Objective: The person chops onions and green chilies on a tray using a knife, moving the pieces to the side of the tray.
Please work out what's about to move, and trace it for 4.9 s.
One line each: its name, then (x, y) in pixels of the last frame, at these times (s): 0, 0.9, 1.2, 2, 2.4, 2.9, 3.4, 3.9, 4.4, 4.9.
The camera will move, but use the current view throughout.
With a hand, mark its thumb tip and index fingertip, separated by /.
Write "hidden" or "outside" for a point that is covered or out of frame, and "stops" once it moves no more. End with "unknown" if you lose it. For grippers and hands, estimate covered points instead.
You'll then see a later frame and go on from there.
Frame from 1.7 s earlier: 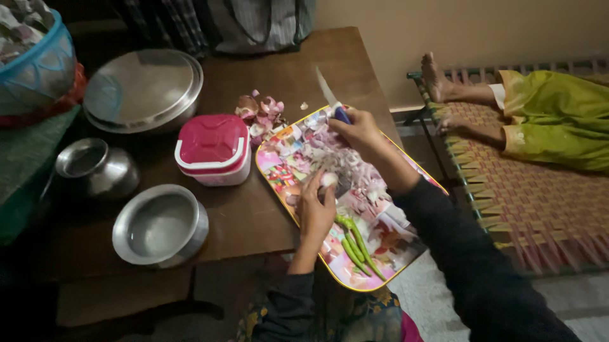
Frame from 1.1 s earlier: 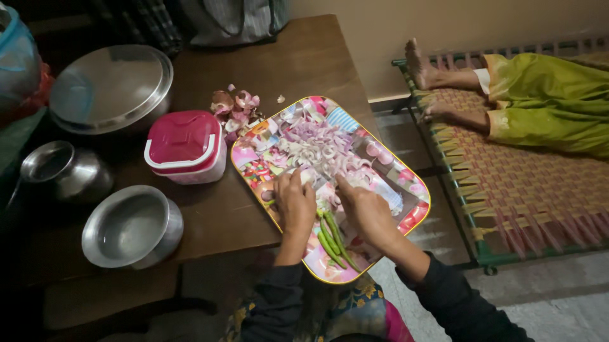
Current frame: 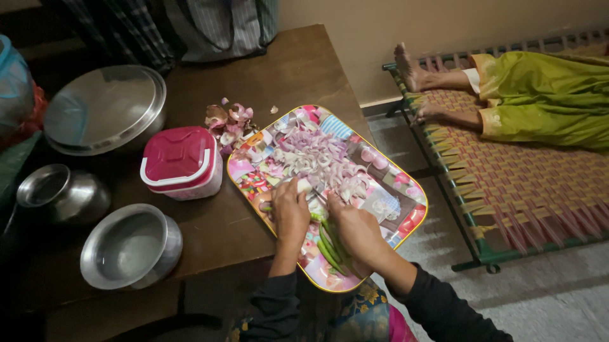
blue-handled knife: (320, 197) (315, 189) (318, 194) (318, 192) (319, 189) (319, 200) (328, 190) (333, 187) (334, 187) (327, 193)
left hand: (304, 194)/(296, 178) (304, 192)/(296, 178) (304, 191)/(296, 179) (302, 191)/(293, 177) (301, 191)/(296, 179) (303, 190)/(296, 178) (293, 192)/(297, 172) (289, 189)/(292, 175) (301, 207)/(307, 189) (306, 186)/(292, 168)
right hand: (340, 217)/(332, 191) (328, 222)/(328, 189) (333, 219)/(331, 192) (328, 220)/(328, 190) (331, 222)/(329, 191) (329, 224)/(329, 197) (337, 222)/(338, 189) (341, 209)/(342, 188) (343, 209)/(342, 190) (337, 220)/(335, 193)

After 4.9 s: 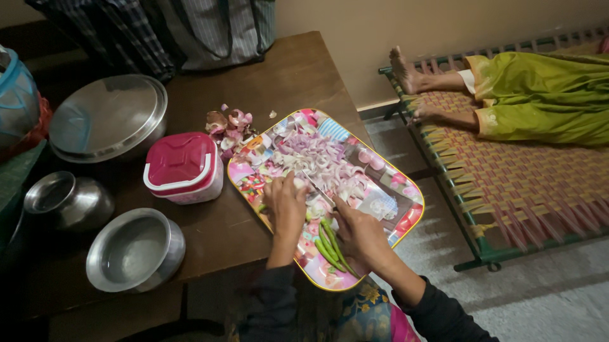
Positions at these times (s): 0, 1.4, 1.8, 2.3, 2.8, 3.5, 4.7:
blue-handled knife: (326, 197) (315, 194) (319, 199) (310, 193) (313, 196) (321, 187) (325, 196)
right hand: (337, 223)/(334, 197) (330, 221)/(327, 194) (330, 219)/(327, 198) (323, 224)/(322, 193) (327, 222)/(326, 198) (330, 217)/(332, 190) (337, 220)/(331, 195)

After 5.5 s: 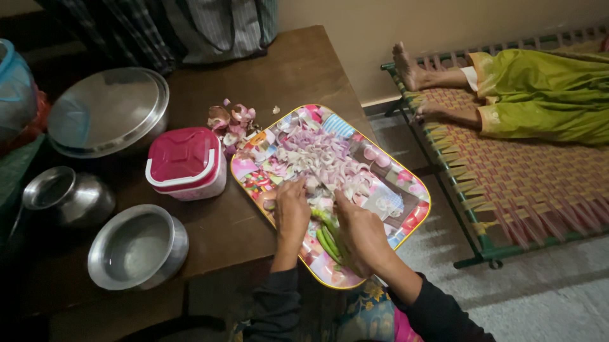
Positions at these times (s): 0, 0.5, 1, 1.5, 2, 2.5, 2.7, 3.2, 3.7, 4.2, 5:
blue-handled knife: (329, 192) (321, 189) (320, 188) (321, 191) (318, 187) (316, 192) (316, 192) (321, 196) (340, 188) (337, 192) (322, 198)
peeled onion half: (310, 184) (309, 186) (307, 185) (307, 186) (307, 184) (304, 185) (305, 185) (302, 181) (319, 177) (298, 180) (293, 181)
left hand: (303, 189)/(304, 178) (304, 186)/(303, 179) (304, 186)/(303, 180) (304, 186)/(302, 181) (303, 185)/(303, 189) (301, 184)/(301, 186) (300, 184)/(301, 190) (299, 184)/(295, 180) (321, 186)/(314, 163) (301, 181)/(303, 168) (294, 183)/(291, 173)

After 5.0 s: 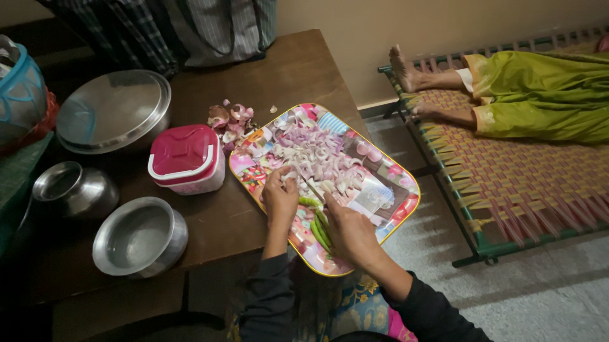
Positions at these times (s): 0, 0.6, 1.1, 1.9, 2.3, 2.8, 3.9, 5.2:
blue-handled knife: (316, 192) (310, 190) (337, 188) (327, 170) (323, 163) (344, 162) (319, 162) (312, 152)
left hand: (290, 179)/(287, 169) (292, 178)/(290, 171) (302, 185)/(298, 174) (311, 180)/(311, 174) (310, 182)/(310, 177) (327, 186)/(324, 173) (313, 172)/(311, 168) (308, 168)/(308, 164)
right hand: (325, 214)/(326, 193) (322, 214)/(323, 193) (346, 213)/(345, 186) (324, 183)/(329, 165) (330, 181)/(331, 164) (347, 180)/(351, 165) (321, 180)/(324, 164) (315, 171)/(318, 156)

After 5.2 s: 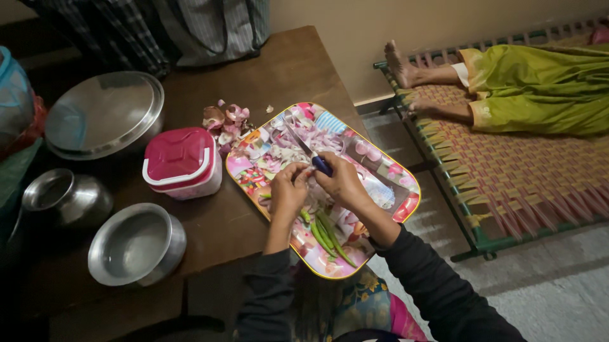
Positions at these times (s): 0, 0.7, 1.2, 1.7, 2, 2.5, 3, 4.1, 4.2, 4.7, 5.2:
blue-handled knife: (311, 154) (327, 151) (318, 158) (326, 157) (325, 166) (326, 161) (314, 175) (341, 155) (331, 146) (336, 139) (347, 188)
left hand: (307, 171)/(307, 166) (309, 175)/(311, 161) (311, 178)/(308, 156) (318, 182)/(320, 174) (321, 185)/(319, 182) (322, 185)/(322, 178) (291, 185)/(297, 175) (297, 206)/(301, 193) (301, 203)/(302, 191) (304, 195)/(305, 183) (311, 199)/(315, 188)
right hand: (315, 173)/(317, 158) (326, 167)/(331, 155) (321, 176)/(327, 157) (326, 171)/(332, 156) (327, 184)/(334, 167) (330, 180)/(333, 164) (322, 191)/(323, 183) (337, 168)/(347, 156) (323, 159)/(335, 145) (333, 156)/(335, 147) (350, 201)/(348, 197)

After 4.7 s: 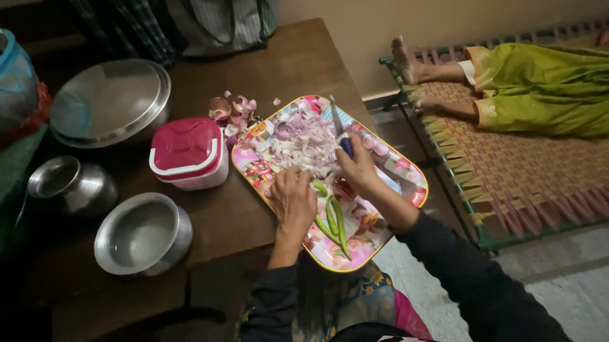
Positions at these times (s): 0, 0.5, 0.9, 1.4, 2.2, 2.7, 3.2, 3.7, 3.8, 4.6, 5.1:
blue-handled knife: (342, 134) (353, 183) (352, 181) (348, 184) (327, 185) (330, 184) (332, 187) (331, 177) (331, 177) (341, 184) (325, 198)
green chili: hidden hidden hidden (304, 168) (302, 170) (305, 171) (306, 172) (310, 168) (313, 171) (317, 173) (313, 169)
left hand: (309, 190)/(310, 178) (316, 194)/(320, 183) (324, 192)/(321, 182) (306, 172)/(298, 161) (305, 172)/(301, 163) (307, 173)/(303, 169) (307, 175)/(303, 174) (311, 173)/(306, 170) (318, 179)/(305, 165) (313, 179)/(311, 173) (307, 173)/(308, 167)
right hand: (339, 151)/(340, 142) (356, 196)/(354, 192) (354, 194)/(352, 191) (351, 197)/(349, 191) (336, 202)/(334, 182) (339, 198)/(337, 182) (341, 201)/(341, 197) (337, 189)/(333, 176) (337, 187)/(332, 174) (346, 193)/(343, 183) (332, 206)/(327, 198)

